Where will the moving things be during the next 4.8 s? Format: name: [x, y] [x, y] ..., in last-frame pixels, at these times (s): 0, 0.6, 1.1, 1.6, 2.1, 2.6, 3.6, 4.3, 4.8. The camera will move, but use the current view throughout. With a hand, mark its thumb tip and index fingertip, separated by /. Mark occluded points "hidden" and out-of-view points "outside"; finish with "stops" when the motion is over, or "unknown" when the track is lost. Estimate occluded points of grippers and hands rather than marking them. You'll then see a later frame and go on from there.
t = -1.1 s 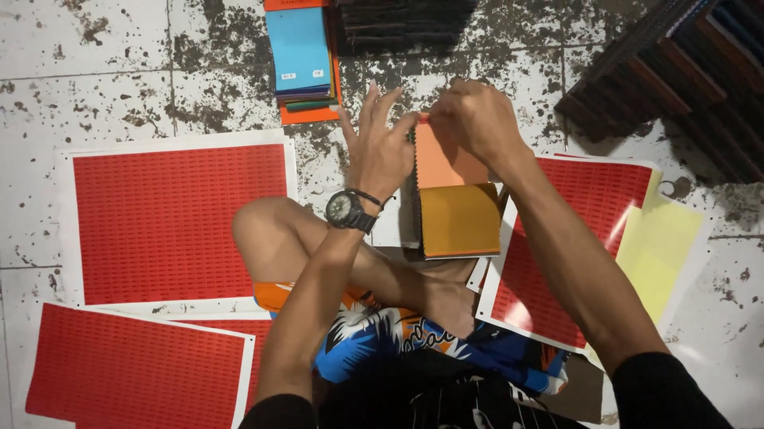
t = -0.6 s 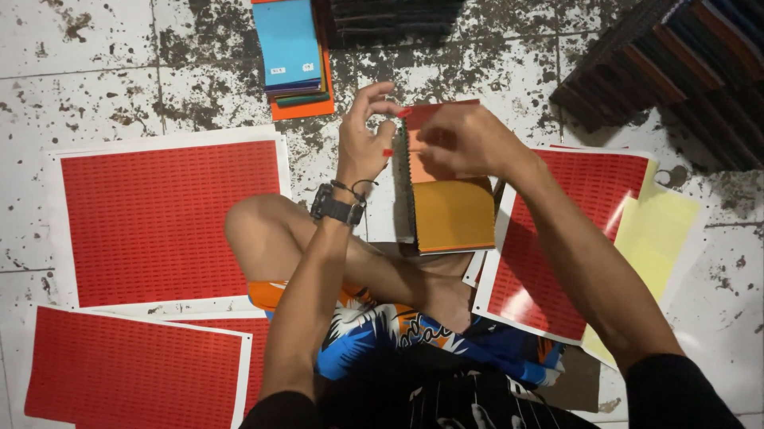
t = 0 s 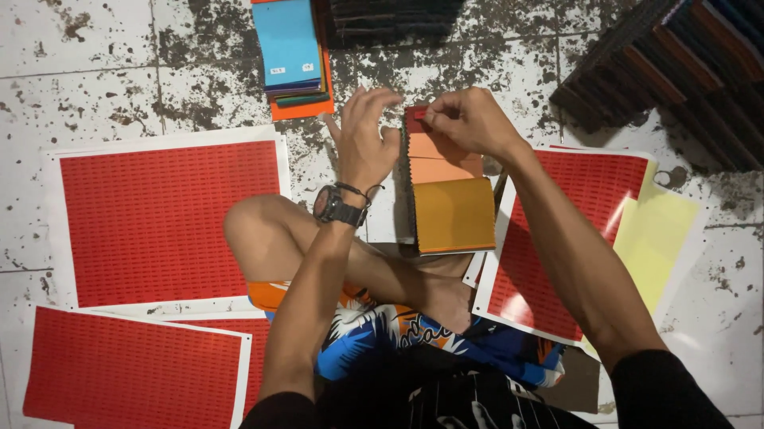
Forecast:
left hand: [385, 132]/[401, 100] [391, 128]/[415, 117] [379, 128]/[388, 97] [389, 113]/[398, 86] [376, 128]/[395, 111] [404, 123]/[413, 123] [390, 117]/[393, 80] [378, 131]/[403, 121] [379, 140]/[415, 108]

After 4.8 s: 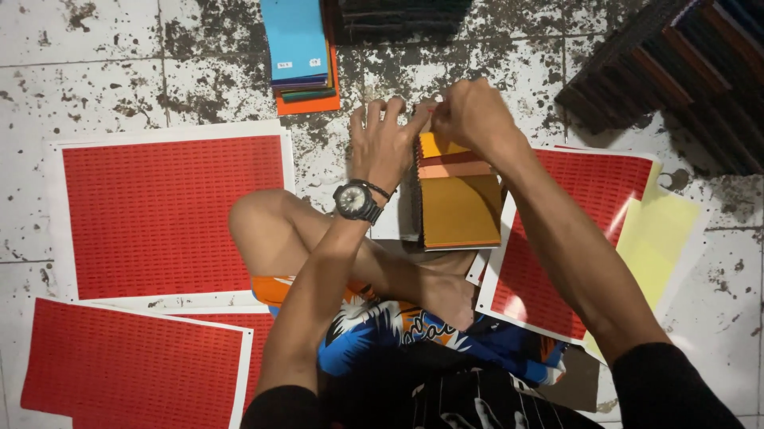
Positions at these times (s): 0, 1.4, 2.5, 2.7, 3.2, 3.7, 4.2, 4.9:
small red sticker: hidden hidden hidden hidden [390, 140] [410, 127] [429, 115] [429, 114]
left hand: [388, 137]/[425, 105] [422, 77]/[424, 71] [399, 127]/[416, 110] [414, 121]/[417, 113] [388, 94]/[396, 71] [419, 72]/[424, 64] [396, 110]/[406, 109] [404, 125]/[419, 113]
right hand: [445, 118]/[444, 133] [445, 134]/[439, 132] [440, 105]/[448, 119] [439, 105]/[442, 104] [447, 142]/[437, 127] [437, 137]/[432, 137] [435, 119]/[438, 123] [443, 111]/[448, 89]

